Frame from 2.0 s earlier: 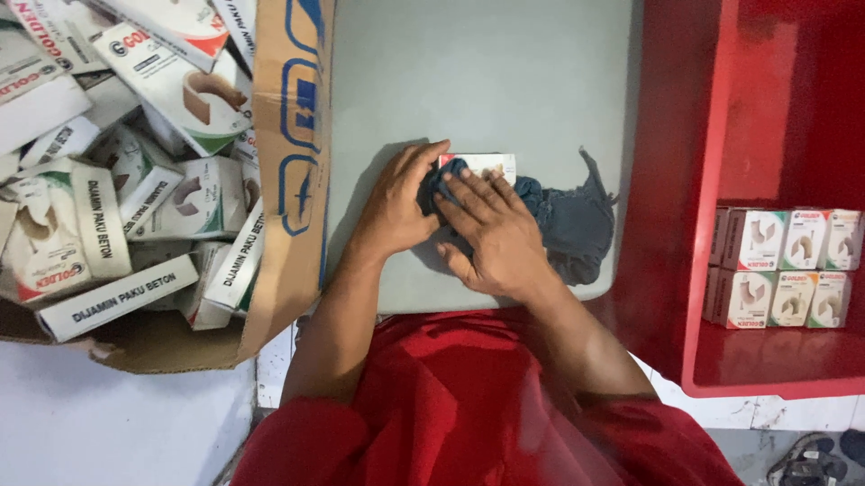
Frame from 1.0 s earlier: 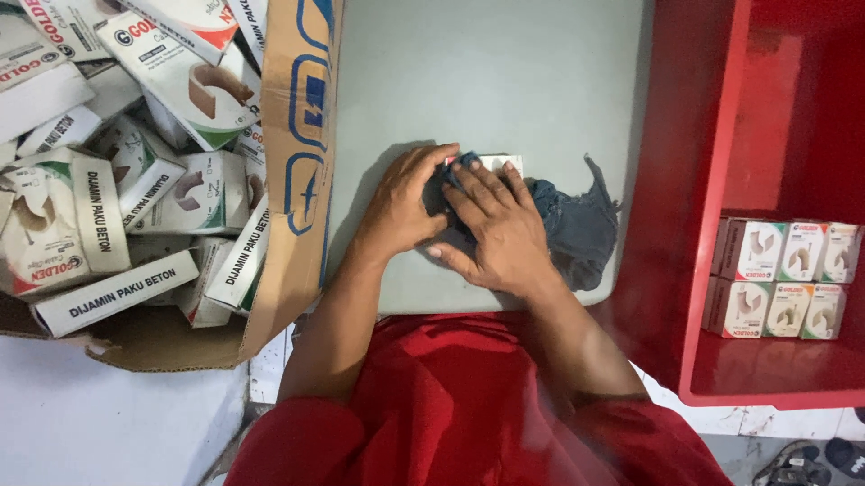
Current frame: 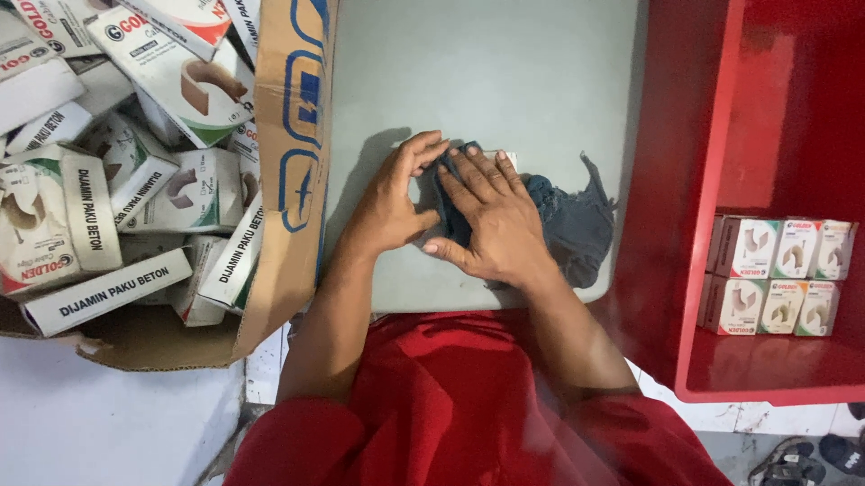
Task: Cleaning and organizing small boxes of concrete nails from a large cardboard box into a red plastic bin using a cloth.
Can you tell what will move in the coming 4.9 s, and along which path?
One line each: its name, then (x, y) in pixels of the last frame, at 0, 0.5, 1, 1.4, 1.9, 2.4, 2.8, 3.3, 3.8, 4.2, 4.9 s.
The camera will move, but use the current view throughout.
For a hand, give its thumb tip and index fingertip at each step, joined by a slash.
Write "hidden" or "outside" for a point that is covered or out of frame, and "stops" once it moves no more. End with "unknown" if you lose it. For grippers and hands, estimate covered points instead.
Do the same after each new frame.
dark blue cloth: (547, 219) (566, 222) (554, 222) (560, 225) (562, 224) (556, 224) (572, 228) (568, 223) (570, 223) (561, 223) (562, 224)
left hand: (436, 216)/(438, 134) (449, 216)/(451, 151) (445, 217)/(447, 148) (446, 215)/(460, 151) (452, 216)/(453, 150) (443, 214)/(452, 146) (452, 215)/(464, 153) (456, 214)/(459, 144) stops
right hand: (419, 249)/(438, 169) (469, 231)/(486, 190) (422, 238)/(447, 164) (451, 258)/(461, 204) (453, 232)/(492, 182) (432, 234)/(445, 174) (503, 207)/(492, 193) (459, 227)/(481, 182) (460, 228)/(483, 184) (429, 236)/(451, 169) (432, 234)/(452, 171)

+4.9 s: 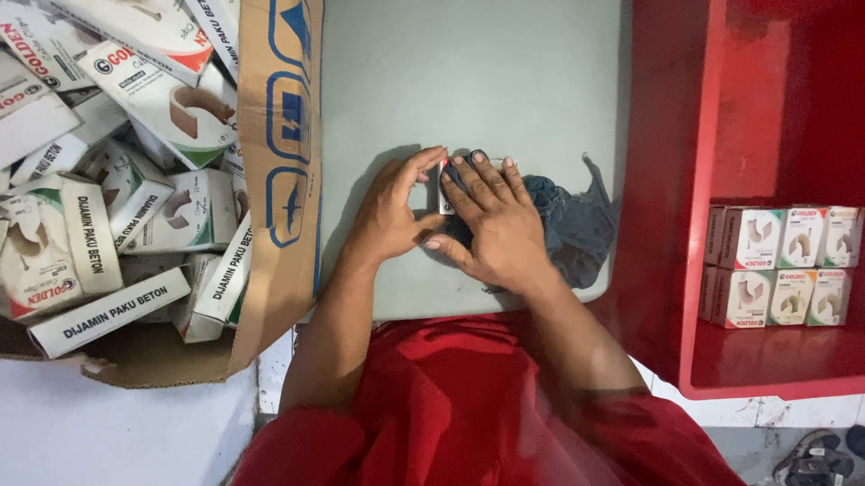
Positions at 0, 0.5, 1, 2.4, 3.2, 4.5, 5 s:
left hand: (445, 222)/(442, 149) (445, 219)/(441, 148) (443, 224)/(441, 148) (436, 226)/(437, 147) (441, 222)/(436, 151) (444, 223)/(442, 158) (469, 229)/(448, 162)
right hand: (424, 241)/(441, 178) (417, 241)/(439, 173) (424, 241)/(439, 180) (428, 244)/(437, 187) (451, 225)/(484, 174) (455, 245)/(456, 203) (475, 186)/(477, 164)

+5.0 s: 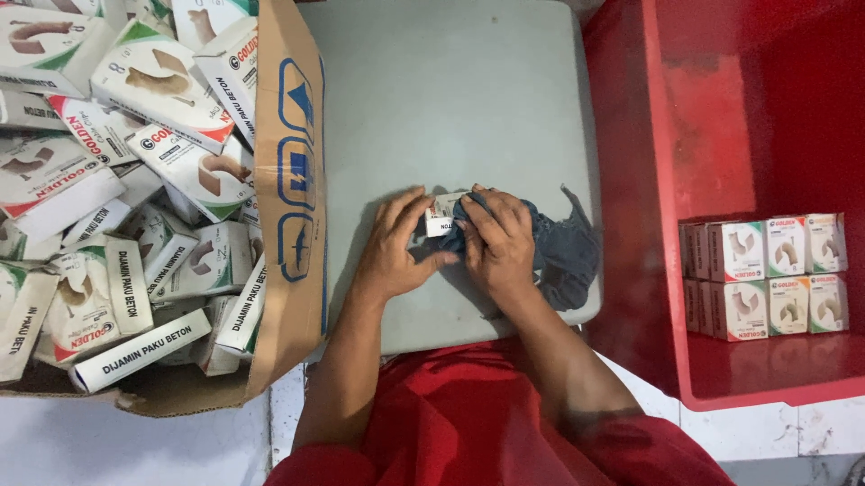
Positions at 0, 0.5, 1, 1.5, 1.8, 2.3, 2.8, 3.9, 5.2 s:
left hand: (457, 258)/(434, 202) (433, 239)/(431, 215) (436, 234)/(433, 208) (446, 241)/(427, 189) (436, 251)/(427, 195) (422, 255)/(419, 190) (444, 244)/(437, 207) (446, 243)/(445, 220) (453, 239)/(448, 222)
right hand: (459, 220)/(458, 200) (425, 269)/(424, 228) (445, 256)/(434, 227) (457, 228)/(459, 201) (438, 269)/(443, 239) (416, 283)/(417, 235) (460, 238)/(475, 201) (450, 259)/(439, 234) (487, 226)/(482, 198)

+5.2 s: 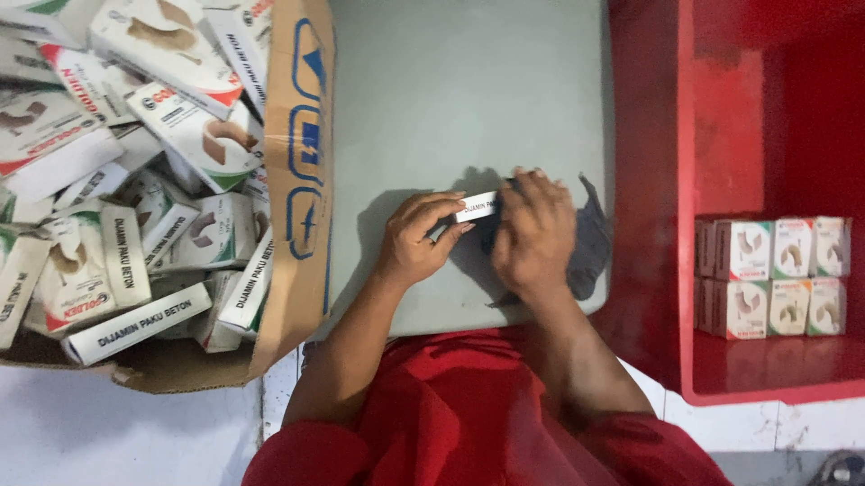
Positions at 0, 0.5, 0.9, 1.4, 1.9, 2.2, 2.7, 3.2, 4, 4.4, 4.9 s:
left hand: (467, 223)/(465, 205) (465, 223)/(468, 207) (462, 231)/(460, 211) (453, 229)/(459, 200) (460, 230)/(467, 215) (456, 226)/(453, 214) (451, 223)/(444, 217) (457, 222)/(449, 220) (456, 218)/(459, 207) (449, 210)/(444, 181) (450, 241)/(450, 177)
right hand: (504, 213)/(501, 183) (500, 210)/(522, 174) (465, 257)/(454, 221) (457, 246)/(460, 207) (459, 245)/(477, 198) (482, 228)/(499, 185) (482, 219)/(474, 189) (479, 225)/(484, 211) (495, 211)/(489, 199) (482, 217)/(490, 186) (466, 229)/(470, 198)

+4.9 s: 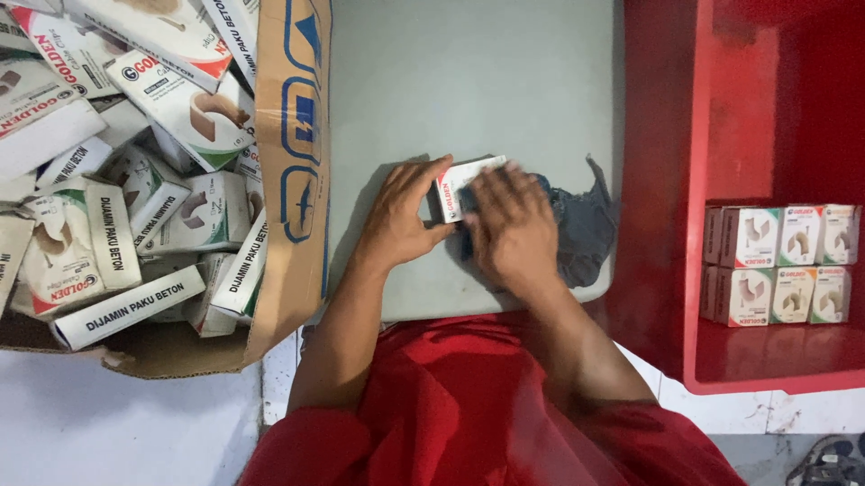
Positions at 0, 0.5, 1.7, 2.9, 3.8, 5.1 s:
small white Golden nail box: (474, 188) (461, 191) (474, 184) (847, 257) (747, 249) (725, 244)
left hand: (451, 224)/(451, 157) (441, 231)/(444, 153) (455, 228)/(421, 150) (773, 273)/(821, 225) (740, 248)/(753, 224) (752, 226)/(755, 233)
right hand: (467, 212)/(471, 180) (432, 221)/(462, 167) (477, 224)/(494, 169) (776, 296)/(853, 261) (734, 272)/(725, 257) (669, 269)/(657, 260)

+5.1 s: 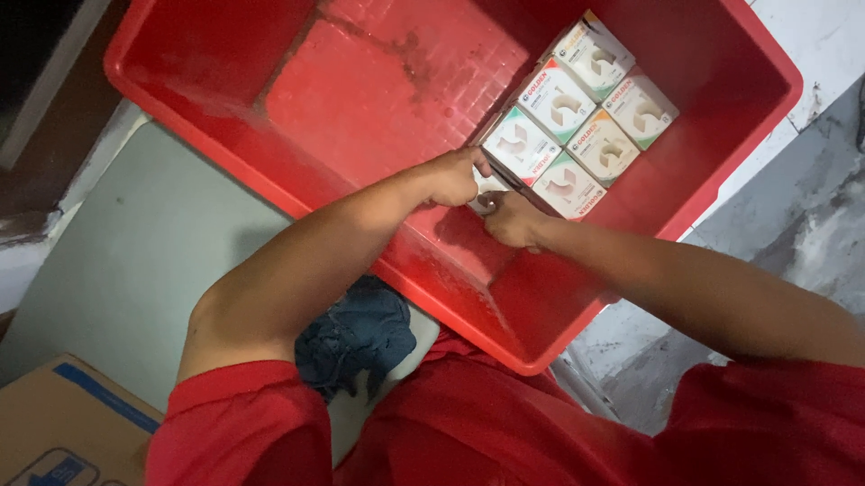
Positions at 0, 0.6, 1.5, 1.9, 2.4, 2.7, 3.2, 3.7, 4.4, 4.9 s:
small white Golden nail box: (488, 189) (487, 192) (488, 193) (491, 193) (490, 193) (490, 192) (493, 191) (474, 205) (474, 205) hidden
left hand: (464, 196)/(485, 179) (465, 190)/(477, 175) (483, 226)/(488, 201) (499, 223)/(502, 202) (497, 220)/(498, 203) (494, 215)/(494, 197) (496, 210)/(496, 190) (411, 269)/(404, 235) outside outside
right hand: (487, 223)/(480, 213) (521, 234)/(518, 222) (526, 238)/(515, 200) (535, 241)/(517, 197) (524, 228)/(510, 185) (528, 225)/(510, 185) (530, 225)/(513, 182) (464, 276)/(441, 222) outside outside

